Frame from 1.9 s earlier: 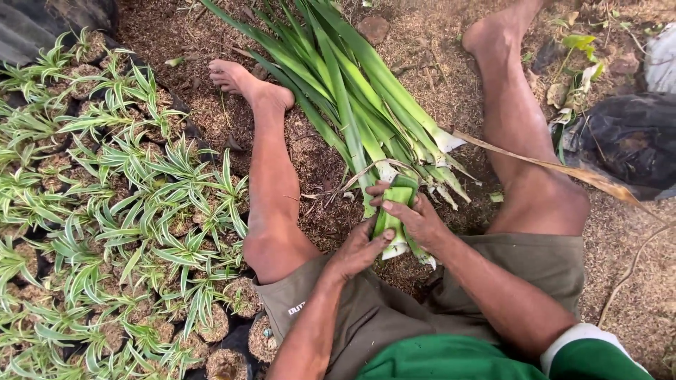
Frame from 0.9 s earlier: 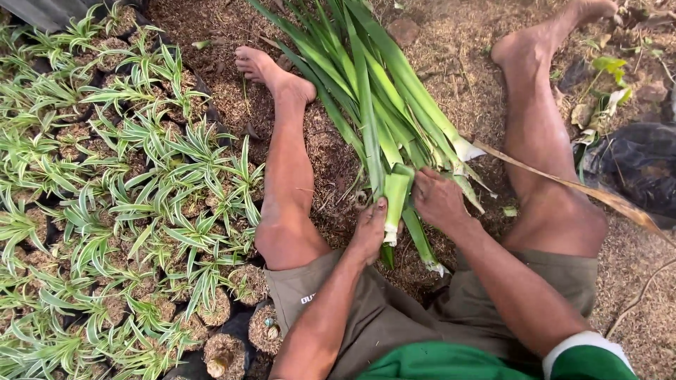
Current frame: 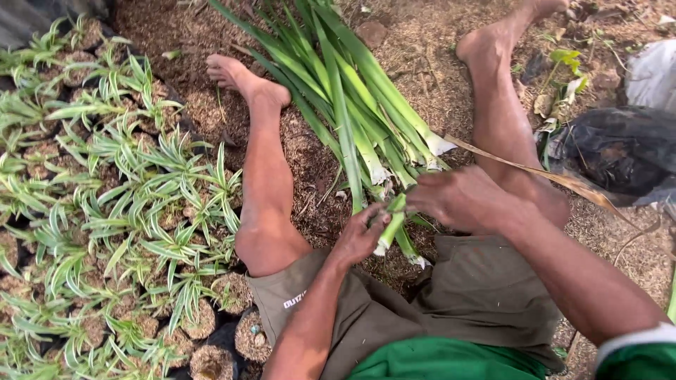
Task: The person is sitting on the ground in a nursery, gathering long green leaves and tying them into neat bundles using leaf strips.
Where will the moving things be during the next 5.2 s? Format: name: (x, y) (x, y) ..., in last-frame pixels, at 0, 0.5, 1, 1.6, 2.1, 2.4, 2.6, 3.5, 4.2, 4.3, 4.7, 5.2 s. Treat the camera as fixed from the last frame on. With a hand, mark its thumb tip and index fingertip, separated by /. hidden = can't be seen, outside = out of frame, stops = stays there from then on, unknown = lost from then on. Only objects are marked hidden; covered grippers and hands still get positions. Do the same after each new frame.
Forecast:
folded green leaf bundle: (393, 222) (389, 215) (400, 237) (394, 221) (389, 219) (403, 227) (402, 229) (393, 227) (395, 229) (399, 232) (399, 226) (392, 227)
thin dry tying strip: (378, 214) (382, 211) (395, 243) (389, 236) (385, 230) (395, 232) (387, 230) hidden hidden hidden (389, 226) (382, 228)
left hand: (380, 220)/(391, 206) (369, 218)/(376, 210) (399, 238)/(399, 242) (382, 222)/(387, 221) (380, 219)/(388, 223) (386, 225)/(393, 233) (380, 220)/(387, 226) (380, 223)/(383, 203) (383, 229)/(390, 229) (386, 235)/(394, 233) (390, 227)/(390, 225) (378, 221)/(381, 222)
right hand: (415, 203)/(421, 204) (405, 219)/(413, 225) (414, 234)/(402, 231) (403, 232)/(401, 231) (399, 234)/(398, 232) (407, 225)/(404, 222) (402, 222)/(400, 219) (396, 228)/(400, 224) (400, 231)/(400, 231) (402, 225)/(400, 225) (398, 217)/(396, 215) (398, 225)/(398, 211)

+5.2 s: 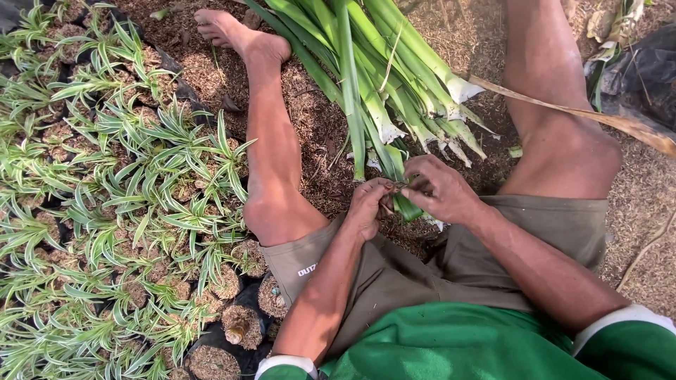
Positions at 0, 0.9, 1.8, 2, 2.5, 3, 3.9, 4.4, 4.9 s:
folded green leaf bundle: (402, 192) (419, 186) (405, 178) (397, 177) (416, 202) (408, 177) (366, 165) (406, 190) (403, 177)
thin dry tying strip: (395, 190) (406, 194) (406, 198) (407, 200) (411, 209) (454, 188) (541, 146) stops
dry leaf strip with white base: hidden hidden hidden hidden hidden hidden (651, 155) outside (366, 179)
left hand: (389, 185)/(391, 186) (376, 194)/(377, 193) (403, 178)/(396, 180) (403, 190)/(391, 182) (409, 230)/(407, 188) (395, 207)/(388, 182) (381, 179)/(377, 188) (386, 202)/(413, 176) (377, 174)/(394, 183)
right hand: (407, 191)/(407, 175) (438, 171)/(437, 169) (408, 210)/(412, 185) (418, 204)/(414, 179) (429, 210)/(427, 193) (409, 196)/(429, 181) outside outside (427, 208)/(423, 202)

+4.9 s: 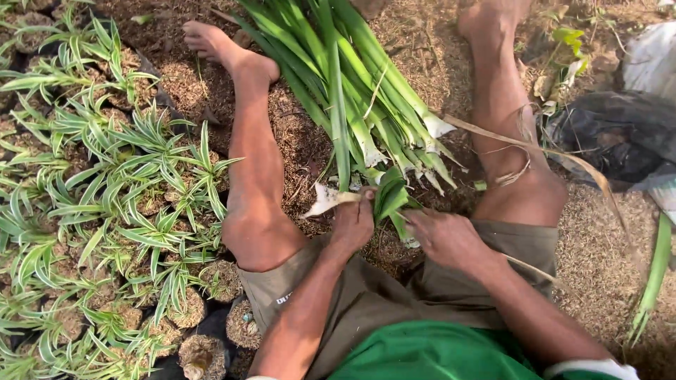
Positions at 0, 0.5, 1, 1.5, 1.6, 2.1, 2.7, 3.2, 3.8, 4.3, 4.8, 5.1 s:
folded green leaf bundle: (391, 197) (398, 221) (403, 233) (422, 244) (407, 225) (428, 236) (402, 224) (408, 240) (399, 214) (383, 203) (386, 206) (393, 223)
dry leaf strip with white base: (354, 197) (368, 218) (372, 226) (390, 232) (377, 223) (398, 225) (380, 218) (373, 240) (388, 212) (378, 211) (381, 207) (383, 216)
left hand: (366, 193)/(380, 202) (368, 219)/(376, 225) (377, 219)/(380, 233) (394, 234)/(392, 238) (373, 219)/(384, 229) (398, 231)/(393, 230) (388, 221)/(388, 218) (191, 132)/(218, 91) (392, 204)/(393, 197) (380, 221)/(379, 221) (383, 209)/(388, 211) (394, 225)/(388, 225)
right hand: (414, 227)/(409, 222) (393, 194)/(400, 195) (395, 186)/(401, 182) (405, 200)/(411, 198) (394, 216)/(394, 213) (414, 206)/(421, 200) (406, 218)/(409, 206) outside/(538, 28) outside outside outside/(541, 12) (392, 213)/(390, 212)

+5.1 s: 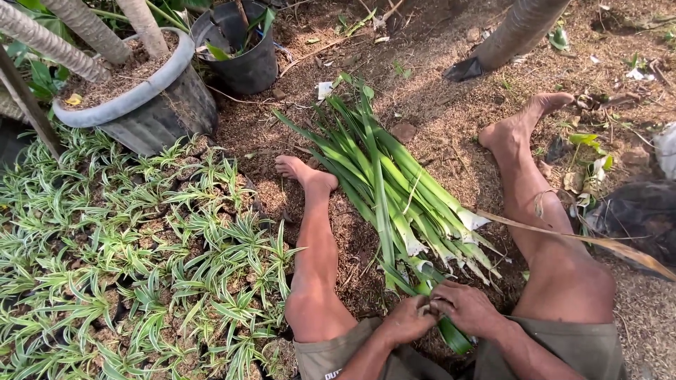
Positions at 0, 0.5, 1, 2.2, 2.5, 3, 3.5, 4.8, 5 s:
folded green leaf bundle: (438, 315) (429, 316) (423, 303) (435, 290) (439, 289) (618, 154) (564, 159) stops
dry leaf strip with white base: (428, 306) (428, 297) (418, 296) (430, 291) (438, 286) (623, 146) (562, 157) stops
bunch of long green leaves: (379, 201) (379, 201) (379, 201) (379, 201) (379, 201) (388, 184) (382, 195) (329, 198) (337, 198)
left hand: (439, 316)/(434, 317) (423, 301)/(422, 295) (420, 295)/(424, 295) (419, 287)/(421, 286) (416, 282)/(413, 278) (403, 279)/(404, 278) (403, 278)/(382, 264) (368, 251)/(374, 256) (377, 258)/(384, 266)
right hand: (437, 304)/(435, 303) (432, 290)/(430, 290) (427, 305)/(427, 293) (448, 285)/(452, 287) (456, 283)/(455, 278) (666, 161)/outside (446, 258)/(449, 256) (454, 246)/(455, 244) (422, 269)/(429, 254)

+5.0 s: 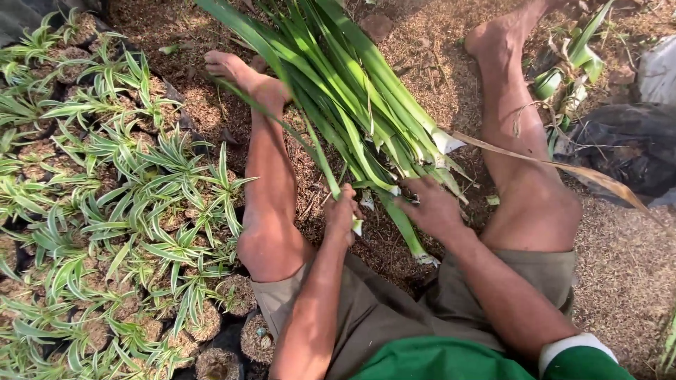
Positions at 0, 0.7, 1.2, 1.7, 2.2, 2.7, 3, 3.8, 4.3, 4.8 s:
bunch of long green leaves: (301, 116) (349, 134) (505, 188) (500, 212) (471, 175) (474, 175) (482, 182) (426, 196) (371, 218) (357, 224)
left hand: (347, 187)/(354, 196) (387, 229)/(381, 231) (366, 224)/(370, 211) (383, 213)/(380, 210) (388, 239)/(385, 242) (387, 246)/(387, 246) (379, 236)/(381, 246) (341, 197)/(366, 204) (339, 188)/(355, 192) (350, 192)/(363, 196)
right hand: (397, 200)/(404, 183) (382, 245)/(379, 223) (393, 238)/(395, 210) (411, 224)/(406, 214) (415, 228)/(411, 213) (427, 227)/(419, 215) (422, 232)/(433, 227) (393, 189)/(395, 184) (375, 224)/(372, 208) (360, 227)/(364, 236)

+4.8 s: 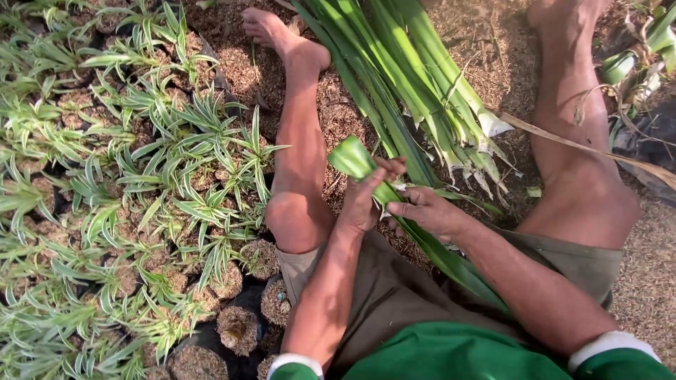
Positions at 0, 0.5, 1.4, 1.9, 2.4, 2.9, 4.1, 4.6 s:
bunch of long green leaves: (393, 201) (380, 203) (410, 176) (404, 185) (405, 181) (421, 173) (384, 169) (364, 165)
long dry brown leaf: (600, 152) (600, 152) (600, 152) (600, 152) (600, 152) (600, 152) (589, 149) (630, 91)
left hand: (384, 166)/(396, 170) (339, 160)/(350, 168) (424, 205)/(429, 204) (402, 204)/(398, 203) (406, 194)/(399, 177) (404, 199)/(397, 183) (403, 183)/(398, 183) (391, 174)/(391, 170)
right hand: (387, 203)/(391, 212) (395, 221)/(382, 202) (419, 188)/(437, 185) (450, 167)/(445, 172) (421, 173)/(416, 159) (409, 180)/(416, 172) (518, 135)/(530, 129) (613, 79)/(628, 85)

